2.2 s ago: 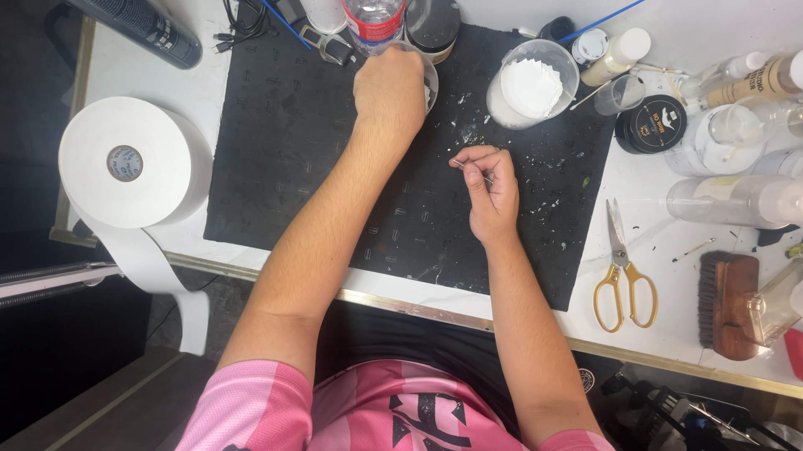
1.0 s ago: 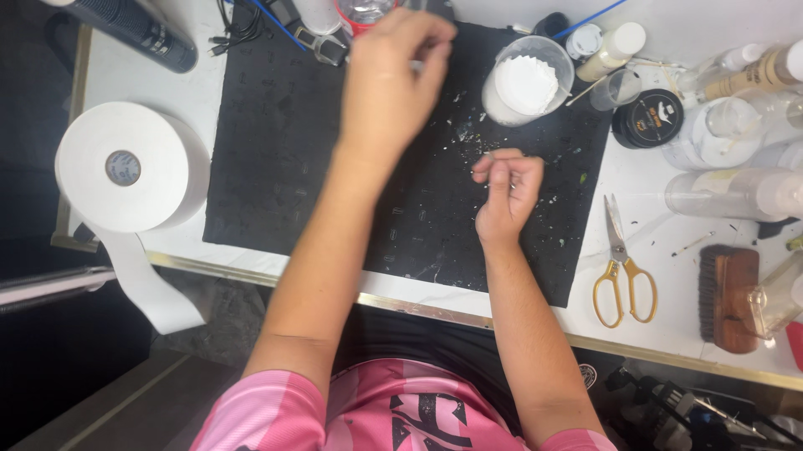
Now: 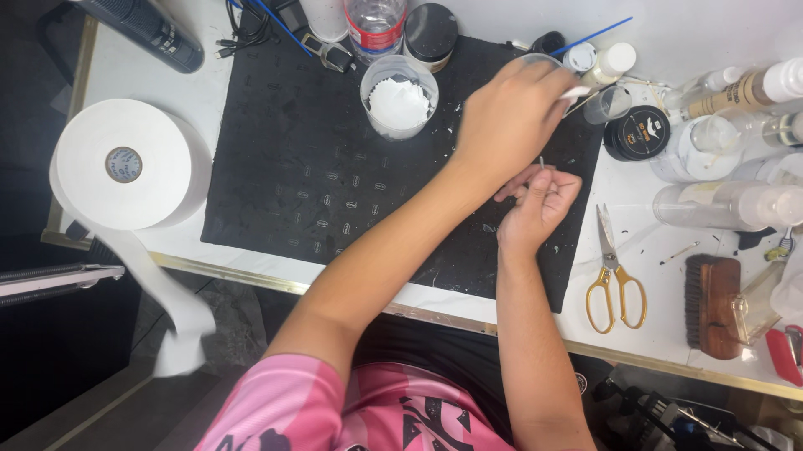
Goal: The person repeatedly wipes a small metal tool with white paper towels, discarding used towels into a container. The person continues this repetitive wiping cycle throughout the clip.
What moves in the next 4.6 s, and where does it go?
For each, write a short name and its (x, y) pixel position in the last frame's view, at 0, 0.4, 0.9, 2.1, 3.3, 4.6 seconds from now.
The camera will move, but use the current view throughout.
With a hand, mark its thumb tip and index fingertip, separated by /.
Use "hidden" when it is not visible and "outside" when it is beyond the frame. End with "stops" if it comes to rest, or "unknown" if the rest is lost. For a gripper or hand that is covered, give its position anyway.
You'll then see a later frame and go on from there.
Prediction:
small thin metal tool: (542, 163) (498, 173) (500, 191) (493, 187) (499, 186) (513, 187)
white paper towel square: (573, 93) (467, 180) (463, 187) (456, 183) hidden hidden
left hand: (557, 101)/(560, 88) (474, 177)/(466, 167) (473, 178)/(470, 167) (475, 168)/(471, 161) (521, 82)/(527, 75) (556, 101)/(559, 91)
right hand: (544, 172)/(543, 174) (495, 175)/(500, 178) (485, 177)/(491, 183) (485, 172)/(488, 177) (486, 171)/(489, 178) (505, 171)/(506, 177)

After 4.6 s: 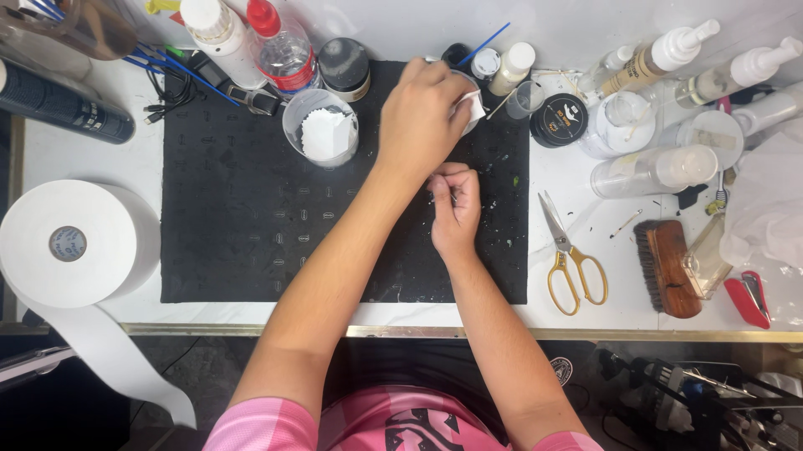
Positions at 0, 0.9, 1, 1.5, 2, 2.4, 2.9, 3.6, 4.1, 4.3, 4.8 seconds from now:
small thin metal tool: (449, 192) (434, 194) (435, 194) (430, 193) (430, 192) (439, 195) (427, 175) (419, 175) stops
white paper towel square: (472, 106) (402, 198) (402, 198) (404, 198) (398, 198) (406, 195) (380, 183) (339, 132) (338, 141) hidden hidden
left hand: (463, 106)/(463, 97) (406, 184)/(401, 172) (406, 183)/(402, 172) (404, 183)/(402, 174) (409, 187)/(406, 181) (411, 187)/(406, 175) (374, 175)/(371, 168) (331, 152)/(334, 119) (332, 153)/(337, 127) (331, 144)/(333, 137) (301, 134)/(293, 122)
right hand: (438, 178)/(441, 184) (419, 183)/(426, 188) (420, 182)/(426, 187) (417, 183)/(422, 187) (419, 183)/(423, 189) (428, 179)/(431, 183) (432, 178)/(435, 183) (426, 179)/(430, 184) stops

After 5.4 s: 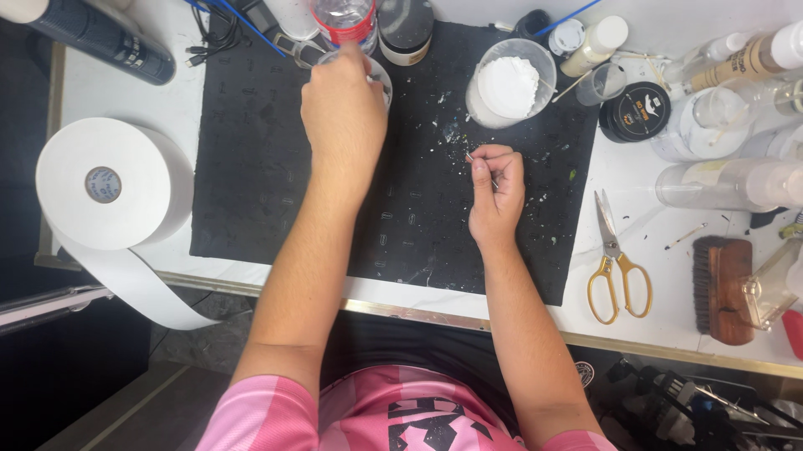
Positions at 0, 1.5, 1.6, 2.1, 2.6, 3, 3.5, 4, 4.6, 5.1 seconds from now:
small thin metal tool: (470, 157) (476, 164) (473, 165) (476, 168) (470, 162) (471, 164) (464, 160) (460, 154) (433, 133) (406, 112)
white paper towel square: hidden (450, 178) (449, 179) (446, 181) (446, 186) (446, 187) (447, 188) (437, 177) (386, 198) (385, 179)
left hand: (375, 77)/(367, 65) (458, 167)/(449, 158) (458, 171)/(453, 163) (448, 158)/(446, 149) (453, 162)/(447, 154) (455, 163)/(450, 152) (453, 164)/(449, 157) (450, 163)/(433, 135) (393, 173)/(377, 174) (379, 167)/(376, 148)
right hand: (478, 162)/(481, 168) (480, 167)/(484, 167) (475, 168)/(483, 167) (470, 168)/(479, 167) (470, 165)/(466, 154) (468, 165)/(464, 159) (467, 164)/(463, 161) (464, 159)/(460, 158) (382, 88)/(385, 79) (407, 113)/(408, 109)

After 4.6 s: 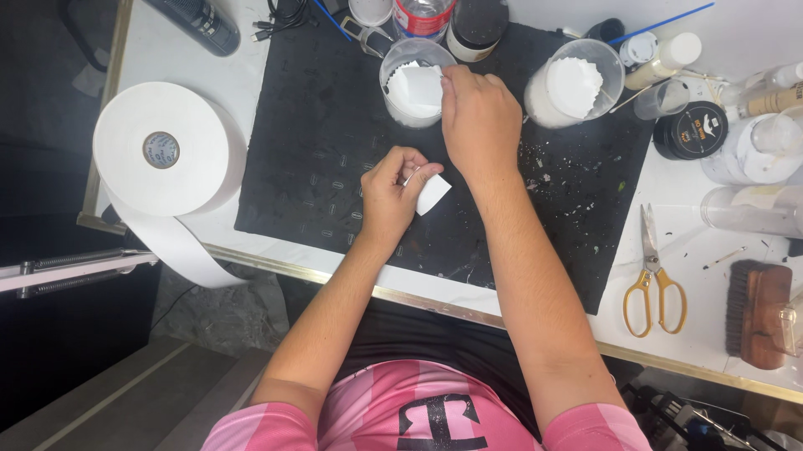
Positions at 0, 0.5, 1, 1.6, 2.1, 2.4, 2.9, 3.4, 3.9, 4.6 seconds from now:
small thin metal tool: (487, 132) (467, 107) (486, 177) (472, 166) (474, 162) (477, 137) (484, 131) (491, 125) (580, 158) (587, 159)
white paper towel square: (429, 192) (432, 172) (455, 184) (456, 177) (469, 163) (451, 148) (423, 82) hidden hidden hidden
left hand: (440, 167)/(422, 166) (427, 160)/(428, 141) (454, 170)/(446, 139) (458, 166)/(458, 157) (467, 166)/(467, 155) (428, 147)/(404, 116) (431, 133)/(372, 73) (428, 126)/(416, 78) (571, 74)/(572, 71) (560, 83)/(564, 76)
right hand: (445, 81)/(448, 72) (468, 108)/(469, 104) (475, 174)/(470, 166) (472, 169)/(472, 163) (476, 165)/(475, 163) (481, 142)/(474, 138) (440, 73)/(444, 71) (488, 115)/(492, 119) (585, 167)/(579, 169) (589, 166)/(585, 168)

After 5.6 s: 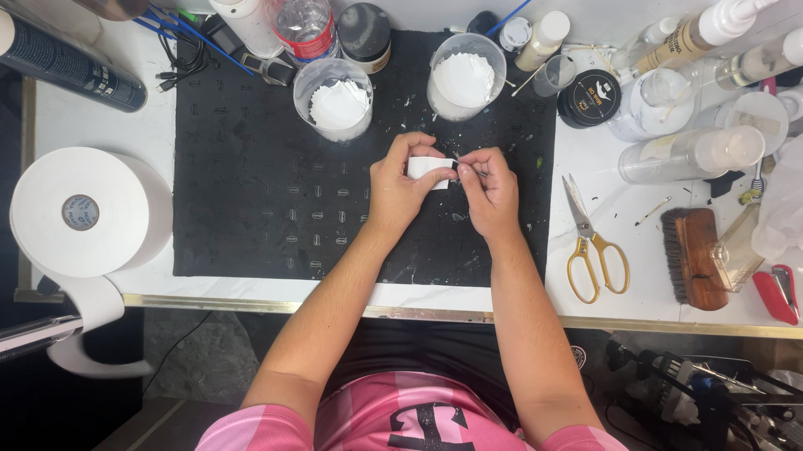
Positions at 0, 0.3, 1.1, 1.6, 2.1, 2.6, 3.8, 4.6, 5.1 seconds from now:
white paper towel square: (430, 170) (429, 172) (430, 174) (427, 179) (435, 181) (427, 165) (340, 110) (340, 110) hidden
left hand: (450, 169)/(430, 140) (449, 169)/(428, 143) (443, 166)/(432, 146) (442, 169)/(424, 163) (446, 170)/(431, 175) (431, 152)/(414, 145) (449, 67)/(442, 56) (468, 75)/(468, 68) (491, 82)/(484, 46)
right hand: (464, 166)/(463, 162) (463, 172)/(455, 156) (457, 170)/(453, 162) (453, 169)/(451, 162) (455, 167)/(454, 162) (461, 165)/(465, 155) (461, 169)/(462, 166) (473, 167)/(475, 163) (482, 170)/(487, 162)

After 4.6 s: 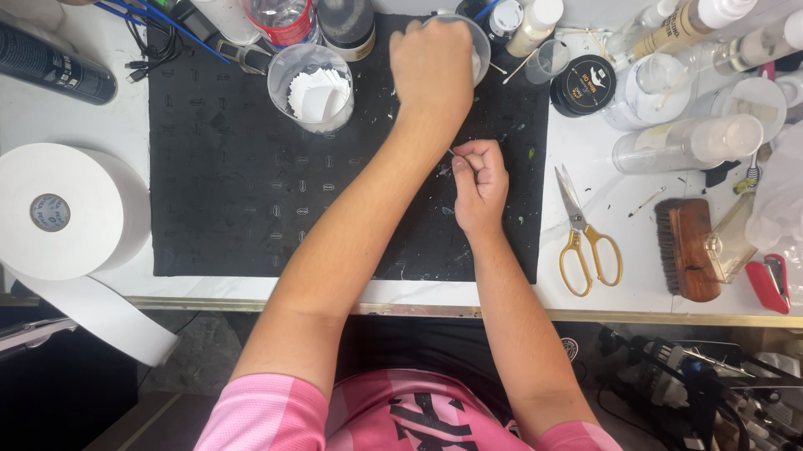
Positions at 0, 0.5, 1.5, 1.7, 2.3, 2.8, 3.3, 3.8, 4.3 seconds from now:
small thin metal tool: (455, 155) (465, 154) (444, 152) (443, 154) (440, 153) (439, 157) (446, 149) (442, 152) (440, 158)
white paper towel square: hidden (468, 55) (412, 162) (413, 164) (410, 166) (421, 174) (398, 155) (326, 80) (303, 79)
left hand: (450, 60)/(450, 52) (472, 68)/(463, 29) (424, 158)/(424, 142) (425, 157)/(424, 144) (425, 157)/(423, 146) (432, 164)/(430, 152) (397, 142)/(393, 133) (327, 94)/(312, 79) (432, 56)/(425, 40)
right hand: (458, 158)/(461, 154) (467, 160)/(472, 152) (445, 159)/(441, 145) (443, 159)/(437, 147) (440, 157)/(438, 152) (445, 152)/(439, 153) (450, 152)/(449, 141) (446, 157)/(446, 150) (443, 161)/(443, 159)

